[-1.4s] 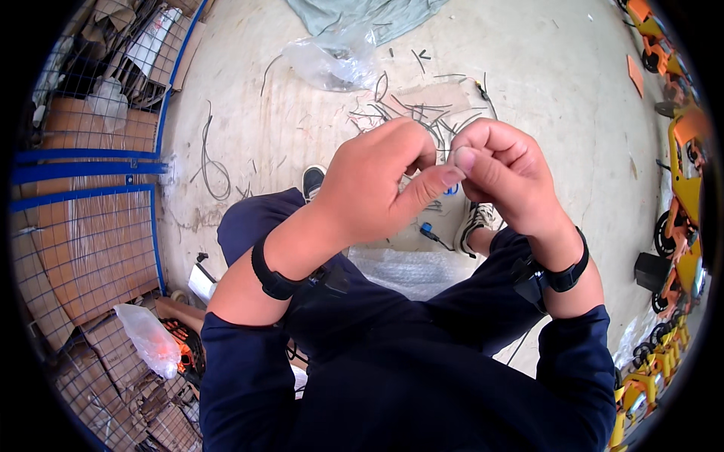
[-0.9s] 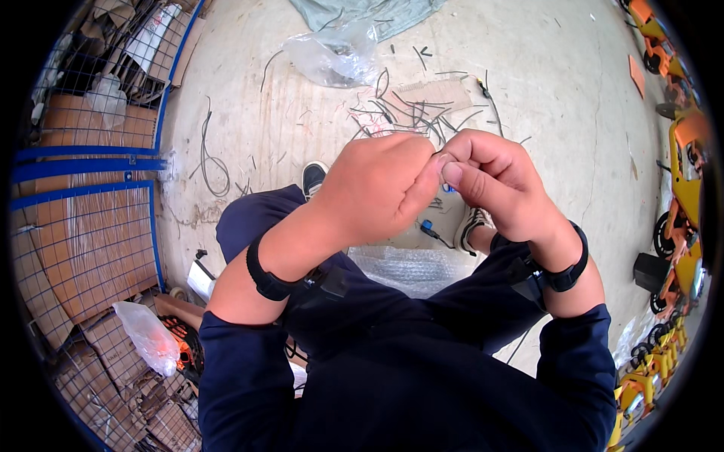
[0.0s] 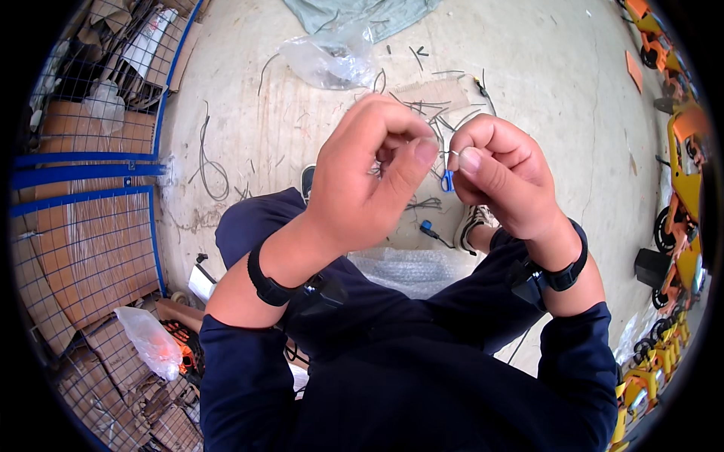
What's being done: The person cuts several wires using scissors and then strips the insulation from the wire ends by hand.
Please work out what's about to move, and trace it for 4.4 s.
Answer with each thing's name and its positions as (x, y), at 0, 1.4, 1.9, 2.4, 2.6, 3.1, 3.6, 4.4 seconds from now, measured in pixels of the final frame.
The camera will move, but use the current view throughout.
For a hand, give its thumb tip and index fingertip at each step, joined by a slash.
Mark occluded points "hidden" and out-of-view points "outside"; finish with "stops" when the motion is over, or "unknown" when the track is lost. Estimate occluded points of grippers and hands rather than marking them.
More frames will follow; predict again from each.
short thin black wire: (451, 151) (449, 154) (445, 139) (440, 145) (439, 146) (435, 147) (451, 129) (447, 162)
left hand: (431, 142)/(422, 138) (428, 152)/(424, 148) (428, 142)/(423, 121) (417, 151)/(429, 135) (415, 149)/(428, 140) (408, 147)/(410, 144) (411, 133)/(405, 132) (418, 161)/(439, 148)
right hand: (468, 157)/(455, 165) (463, 160)/(445, 159) (453, 150)/(443, 146) (446, 156)/(444, 149) (444, 158)/(442, 153) (447, 156)/(441, 157) (468, 143)/(457, 142) (456, 166)/(445, 173)

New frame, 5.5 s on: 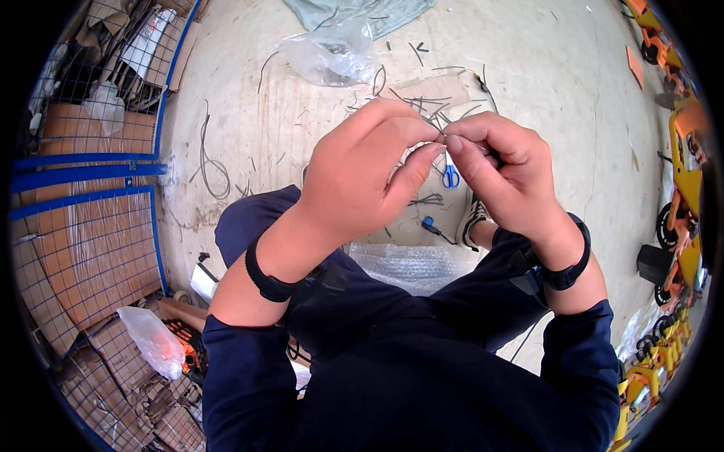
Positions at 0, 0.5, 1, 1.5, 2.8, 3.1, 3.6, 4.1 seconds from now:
short thin black wire: (446, 136) (440, 143) (434, 145) (442, 146) (444, 147) (446, 154) (445, 146) (435, 153)
left hand: (423, 146)/(427, 132) (416, 151)/(428, 138) (406, 145)/(415, 139) (427, 149)/(416, 145) (425, 154)/(424, 145) (419, 152)/(429, 140) (425, 152)/(426, 136) (408, 154)/(416, 149)
right hand: (455, 147)/(446, 143) (449, 157)/(442, 147) (448, 153)/(439, 149) (447, 155)/(439, 156) (455, 141)/(445, 161) (461, 153)/(446, 169) (455, 156)/(447, 154) (443, 164)/(437, 156)

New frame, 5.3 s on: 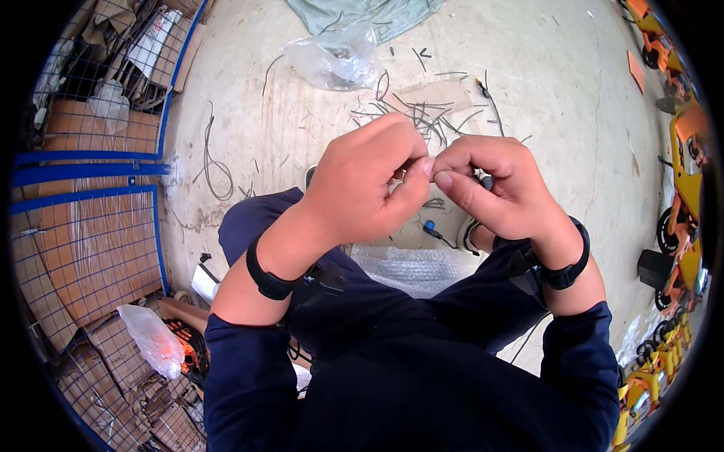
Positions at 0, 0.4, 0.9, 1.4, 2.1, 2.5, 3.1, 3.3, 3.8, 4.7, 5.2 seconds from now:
short thin black wire: (437, 172) (437, 165) (451, 178) (460, 157) (446, 157) (447, 159) (439, 171) (437, 171) (434, 154) (428, 155) (440, 139)
left hand: (417, 165)/(414, 163) (420, 153)/(416, 168) (411, 149)/(420, 173) (421, 141)/(434, 129) (419, 159)/(432, 149) (425, 157)/(433, 146) (427, 159)/(433, 146) (422, 163)/(430, 149) (414, 149)/(424, 139) (410, 140)/(415, 137) (409, 149)/(417, 133)
right hand: (442, 176)/(438, 177) (445, 166)/(433, 177) (467, 178)/(443, 190) (480, 160)/(458, 175) (457, 159)/(445, 162) (456, 163)/(449, 169) (448, 183)/(438, 178) (445, 183)/(433, 176) (447, 162)/(438, 152) (435, 167)/(420, 165) (448, 145)/(434, 152)

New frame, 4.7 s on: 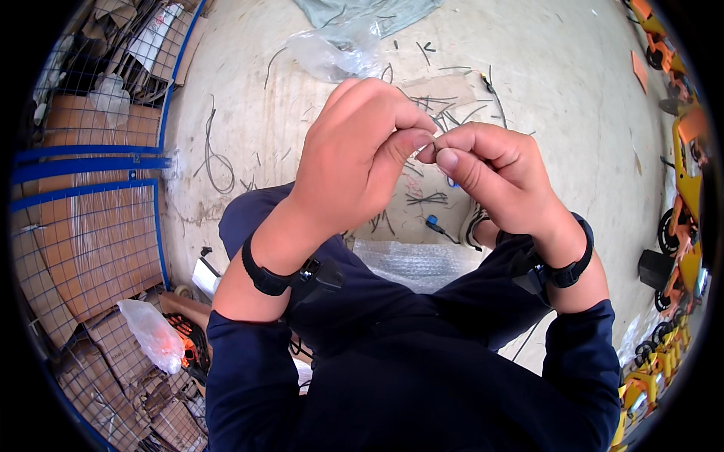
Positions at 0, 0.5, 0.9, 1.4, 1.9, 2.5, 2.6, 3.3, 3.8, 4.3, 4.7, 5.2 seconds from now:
short thin black wire: (436, 147) (448, 131) (440, 136) (434, 133) (438, 131) (457, 131) (454, 132) (467, 131) (480, 115) (449, 147) (446, 167) (457, 145)
left hand: (418, 131)/(423, 128) (416, 141)/(425, 124) (425, 144)/(428, 127) (411, 140)/(420, 131) (416, 135)/(415, 136) (435, 139)/(438, 106) (431, 136)/(435, 122) (425, 131)/(424, 136) (436, 144)/(414, 136) (432, 151)/(423, 154) (421, 136)/(423, 163) (438, 146)/(447, 128)
right hand: (443, 159)/(427, 157) (456, 137)/(441, 144) (447, 145)/(438, 138) (444, 143)/(439, 138) (449, 139)/(440, 137) (476, 135)/(458, 155) (468, 137)/(453, 150) (480, 127)/(470, 141) (495, 116)/(479, 129) (452, 159)/(445, 159) (464, 166)/(444, 178) (472, 150)/(456, 156)

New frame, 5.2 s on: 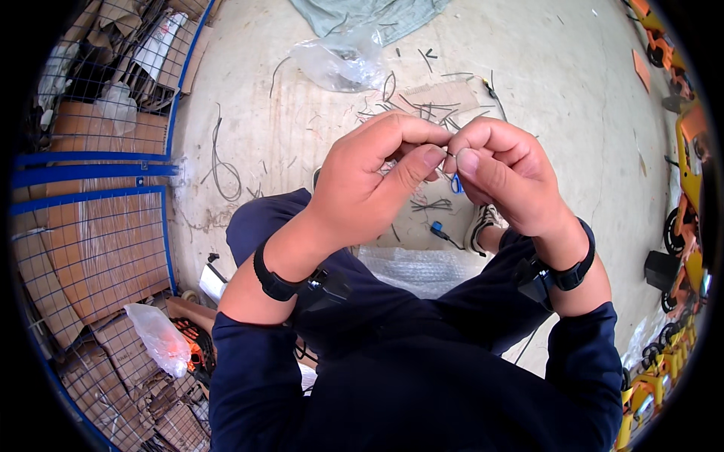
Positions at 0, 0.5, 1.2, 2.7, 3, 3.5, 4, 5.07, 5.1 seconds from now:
short thin black wire: (451, 154) (446, 160) (444, 163) (435, 144) (435, 149) stops
left hand: (433, 156)/(442, 137) (432, 156)/(437, 147) (429, 160)/(434, 147) (418, 144)/(418, 139) (421, 144)/(420, 142) (421, 149)/(418, 144) (423, 151)/(425, 145) (416, 148)/(419, 144) (416, 149)/(419, 145)
right hand: (465, 158)/(450, 165) (455, 167)/(444, 172) (449, 174)/(436, 183) (443, 157)/(444, 148) (441, 163)/(442, 160) (437, 166)/(427, 162) (445, 163)/(434, 165) (438, 164)/(427, 163) (438, 164)/(427, 164)

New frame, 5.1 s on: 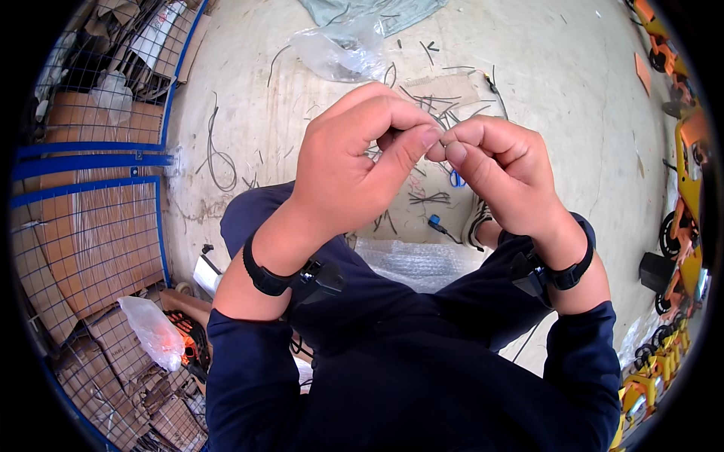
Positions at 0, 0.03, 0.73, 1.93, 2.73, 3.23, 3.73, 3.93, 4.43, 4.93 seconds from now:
short thin black wire: (443, 144) (444, 144) (440, 158) (453, 127) (442, 138) (449, 135) (452, 138) (464, 130) (451, 136) (443, 142)
left hand: (426, 137)/(429, 132) (426, 137)/(429, 133) (428, 147)/(431, 140) (430, 131)/(431, 117) (418, 138)/(429, 128) (425, 138)/(435, 129) (395, 119)/(403, 108) (425, 135)/(425, 123) (428, 144)/(439, 130) (415, 153)/(426, 146)
right hand: (448, 154)/(435, 153) (448, 154)/(436, 154) (445, 163)/(428, 179) (461, 137)/(450, 134) (452, 151)/(447, 142) (458, 144)/(455, 143) (463, 150)/(453, 154) (473, 139)/(460, 151) (463, 146)/(460, 150) (455, 154)/(452, 158)

